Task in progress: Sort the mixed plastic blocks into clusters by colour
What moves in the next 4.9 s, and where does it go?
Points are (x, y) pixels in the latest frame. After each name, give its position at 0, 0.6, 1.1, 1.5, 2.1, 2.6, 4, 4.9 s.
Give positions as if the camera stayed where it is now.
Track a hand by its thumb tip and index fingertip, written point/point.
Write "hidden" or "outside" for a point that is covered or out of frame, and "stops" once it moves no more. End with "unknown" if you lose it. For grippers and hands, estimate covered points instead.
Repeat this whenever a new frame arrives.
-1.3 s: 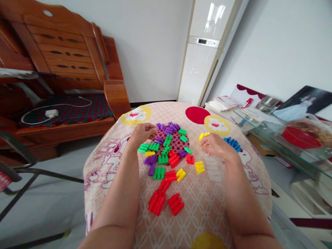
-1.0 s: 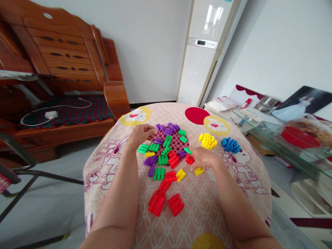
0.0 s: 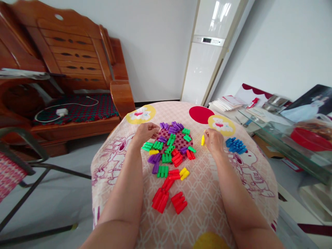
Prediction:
yellow plastic block: (203, 140) (196, 141) (205, 133) hidden hidden hidden hidden hidden
yellow plastic block: (154, 152) (154, 152) (154, 152) (154, 152) (154, 152) (154, 152) (157, 144) (202, 139)
right hand: (206, 134)/(205, 134) (199, 143)/(199, 143) (205, 135)/(208, 136) (213, 128)/(213, 129) (199, 134)/(195, 133) (201, 133)/(197, 134) (160, 148)/(160, 147) (205, 139)/(203, 140)

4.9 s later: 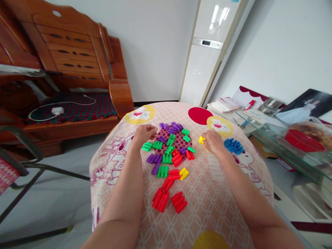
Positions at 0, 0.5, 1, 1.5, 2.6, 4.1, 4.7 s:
yellow plastic block: (184, 174) (183, 173) (206, 144) (203, 142) hidden hidden hidden
pile of mixed plastic blocks: (168, 158) (168, 158) (168, 158) (168, 158) (174, 154) (171, 172) (171, 170)
left hand: (159, 131)/(157, 131) (160, 130)/(157, 131) (159, 131)/(157, 132) (159, 131)/(157, 132) (183, 134)/(182, 129) (173, 150)/(178, 146) (162, 172)/(167, 169)
right hand: (204, 140)/(203, 140) (181, 178)/(183, 175) (206, 143)/(204, 145) (204, 143)/(201, 141) (200, 162)/(200, 167) (187, 159)/(180, 154) (185, 178)/(183, 171)

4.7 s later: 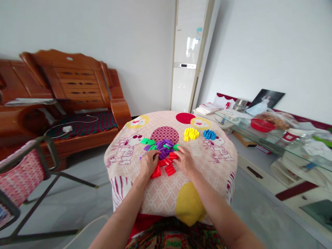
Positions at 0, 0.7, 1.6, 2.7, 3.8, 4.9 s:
left hand: (157, 155)/(161, 154) (157, 156)/(161, 154) (157, 156)/(160, 156) (157, 156)/(160, 155) (158, 147)/(159, 147) (186, 158)/(189, 149)
right hand: (174, 159)/(172, 154) (200, 148)/(201, 145) (189, 137)/(188, 137) unknown

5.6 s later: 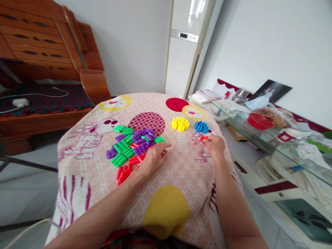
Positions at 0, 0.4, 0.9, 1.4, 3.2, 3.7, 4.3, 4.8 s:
pile of mixed plastic blocks: (135, 148) (135, 148) (136, 147) (138, 138) (135, 136) stops
red plastic block: hidden hidden hidden hidden (192, 141) (202, 140) hidden hidden
red plastic block: hidden hidden hidden hidden hidden (156, 145) (157, 145) (176, 158)
left hand: (166, 154)/(172, 147) (143, 145)/(146, 142) (143, 173)/(146, 158) (154, 147)/(157, 139) (164, 149)/(167, 145) (147, 138)/(151, 135) (158, 139)/(161, 137) (171, 158)/(178, 157)
right hand: (205, 139)/(205, 141) (204, 140)/(206, 141) (201, 137)/(202, 136) (198, 138)/(198, 137) (195, 143)/(194, 143) (204, 141)/(204, 141) (190, 142)/(189, 143) (176, 153)/(172, 154)

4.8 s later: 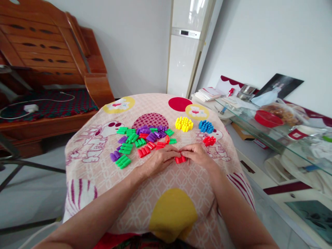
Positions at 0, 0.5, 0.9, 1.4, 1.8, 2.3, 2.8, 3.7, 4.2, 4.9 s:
red plastic block: (181, 159) (203, 141) (203, 142) hidden hidden hidden hidden hidden hidden hidden
red plastic block: (143, 151) (143, 151) (143, 151) (144, 149) (170, 157) (210, 141) hidden hidden hidden hidden
red plastic block: hidden hidden (160, 145) (160, 145) (160, 145) (160, 145) (160, 145) (160, 146) (180, 136) (206, 135)
left hand: (176, 159)/(183, 158) (168, 150)/(173, 148) (140, 137)/(144, 135) (150, 151)/(148, 149) (173, 159)/(173, 158) (171, 155)/(173, 151) (168, 156)/(172, 155) (160, 148)/(163, 144) (175, 137)/(177, 135) (203, 134)/(203, 134)
right hand: (180, 155)/(177, 155) (205, 141)/(204, 143) (205, 141)/(204, 143) (199, 141)/(198, 143) (175, 157)/(173, 157) (213, 142)/(211, 142) (216, 145)/(213, 144) (217, 140)/(213, 139) (221, 138)/(217, 135) (222, 138)/(218, 135)

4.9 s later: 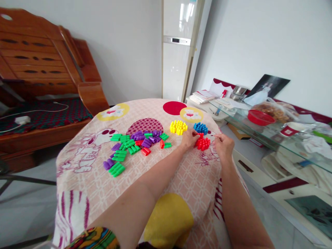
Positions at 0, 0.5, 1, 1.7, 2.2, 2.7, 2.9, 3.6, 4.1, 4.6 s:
red plastic block: (162, 144) (162, 144) (158, 148) (162, 146) (193, 134) (198, 138) hidden hidden hidden hidden
red plastic block: (139, 143) (139, 143) (139, 143) (139, 143) (139, 143) (139, 143) (139, 143) (141, 138) (187, 141) (197, 138)
left hand: (198, 136)/(198, 136) (191, 136)/(193, 135) (160, 144)/(165, 141) (160, 148)/(164, 144) (192, 134)/(194, 133) (197, 133)/(199, 134) (188, 138)/(191, 133) (138, 137)/(140, 138) (185, 138)/(187, 141) (195, 134)/(193, 138)

